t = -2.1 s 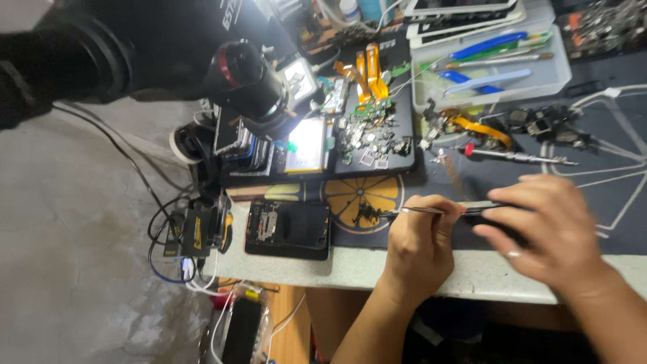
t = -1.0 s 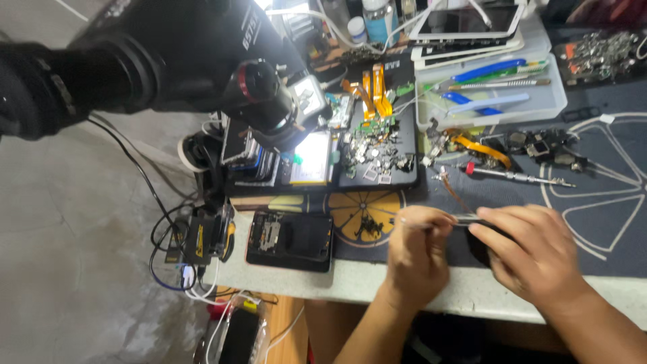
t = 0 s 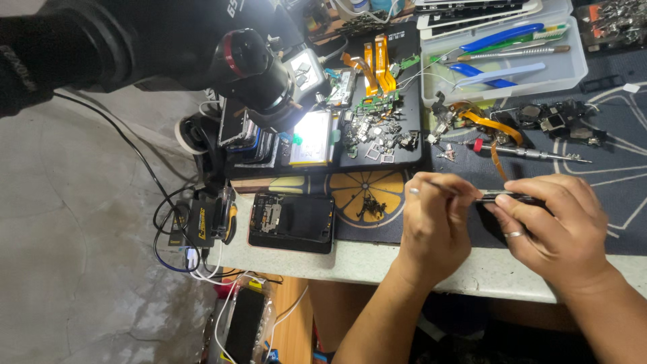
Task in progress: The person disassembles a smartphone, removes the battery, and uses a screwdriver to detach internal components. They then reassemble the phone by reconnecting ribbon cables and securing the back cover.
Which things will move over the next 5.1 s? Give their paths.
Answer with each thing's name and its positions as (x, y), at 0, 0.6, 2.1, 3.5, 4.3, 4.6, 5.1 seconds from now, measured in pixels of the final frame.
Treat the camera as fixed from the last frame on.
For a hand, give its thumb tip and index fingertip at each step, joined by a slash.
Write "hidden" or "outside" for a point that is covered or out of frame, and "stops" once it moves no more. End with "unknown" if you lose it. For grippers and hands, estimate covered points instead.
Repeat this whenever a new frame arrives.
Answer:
black smartphone with orange ribbon cable: (493, 196) (492, 194) (480, 194) stops
thin metal pry tool: (445, 188) (450, 194) (443, 225) (426, 207) (421, 171) (420, 171) (425, 201)
left hand: (465, 189)/(464, 189) (467, 193)/(466, 190) (453, 210)/(457, 203) (447, 194)/(441, 194) (440, 181)/(437, 172) (439, 184)/(436, 174) (442, 194)/(440, 191)
right hand: (491, 204)/(501, 198) (499, 204)/(495, 198) (487, 213)/(478, 199) (465, 209)/(470, 202) (461, 211)/(467, 198) (461, 212)/(466, 201) (462, 214)/(466, 203)

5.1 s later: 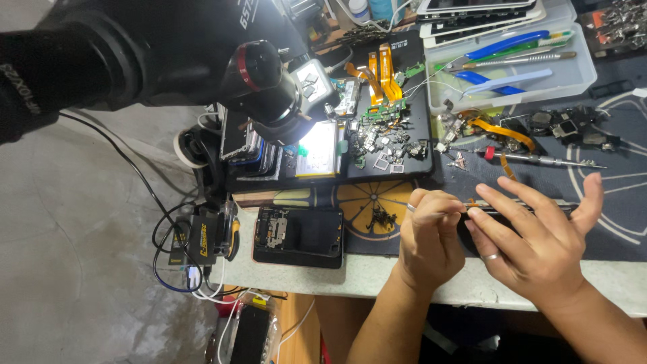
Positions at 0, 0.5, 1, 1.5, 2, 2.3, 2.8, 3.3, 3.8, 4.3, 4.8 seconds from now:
thin metal pry tool: (437, 213) (438, 186) (433, 211) (430, 211) (429, 171) (427, 205) (444, 231) (426, 222) (424, 172) (418, 213) (433, 216)
left hand: (454, 206)/(453, 203) (452, 196)/(455, 189) (449, 201)/(450, 201) (446, 202)/(448, 201) (446, 191)/(447, 184) (442, 199)/(444, 197) (449, 213)/(452, 208) (443, 207)/(444, 207) (439, 188)/(443, 184) (433, 204)/(433, 204) (433, 206)/(436, 204)
right hand: (473, 225)/(476, 213) (475, 226)/(478, 215) (474, 227)/(474, 211) (477, 228)/(473, 212) (471, 229)/(475, 214) (473, 228)/(470, 212) (471, 226)/(468, 210) (474, 229)/(468, 211) (469, 231)/(469, 213) (467, 233)/(462, 211) (468, 232)/(462, 212)

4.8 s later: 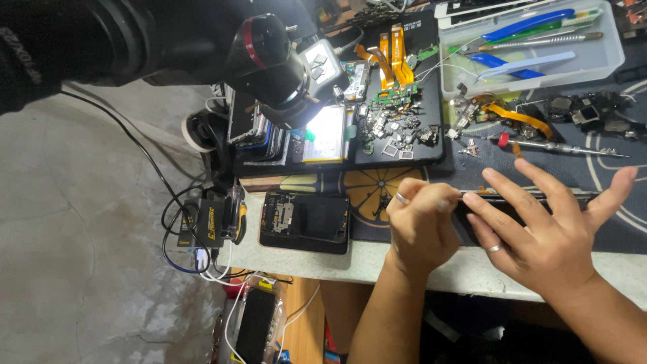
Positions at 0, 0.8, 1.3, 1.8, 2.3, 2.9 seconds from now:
black smartphone with orange ribbon cable: (506, 195) (536, 199) (527, 203) stops
thin metal pry tool: (445, 203) (421, 202) (403, 185) (414, 185) (370, 236) (395, 246)
left hand: (444, 193)/(448, 191) (439, 193)/(441, 190) (422, 187)/(421, 183) (414, 188)/(413, 182) (404, 223)/(388, 220) (429, 218)/(419, 220)
right hand: (479, 221)/(474, 201) (465, 217)/(466, 200) (463, 217)/(462, 201) (460, 221)/(462, 207) (458, 217)/(466, 204) (457, 217)/(471, 208)

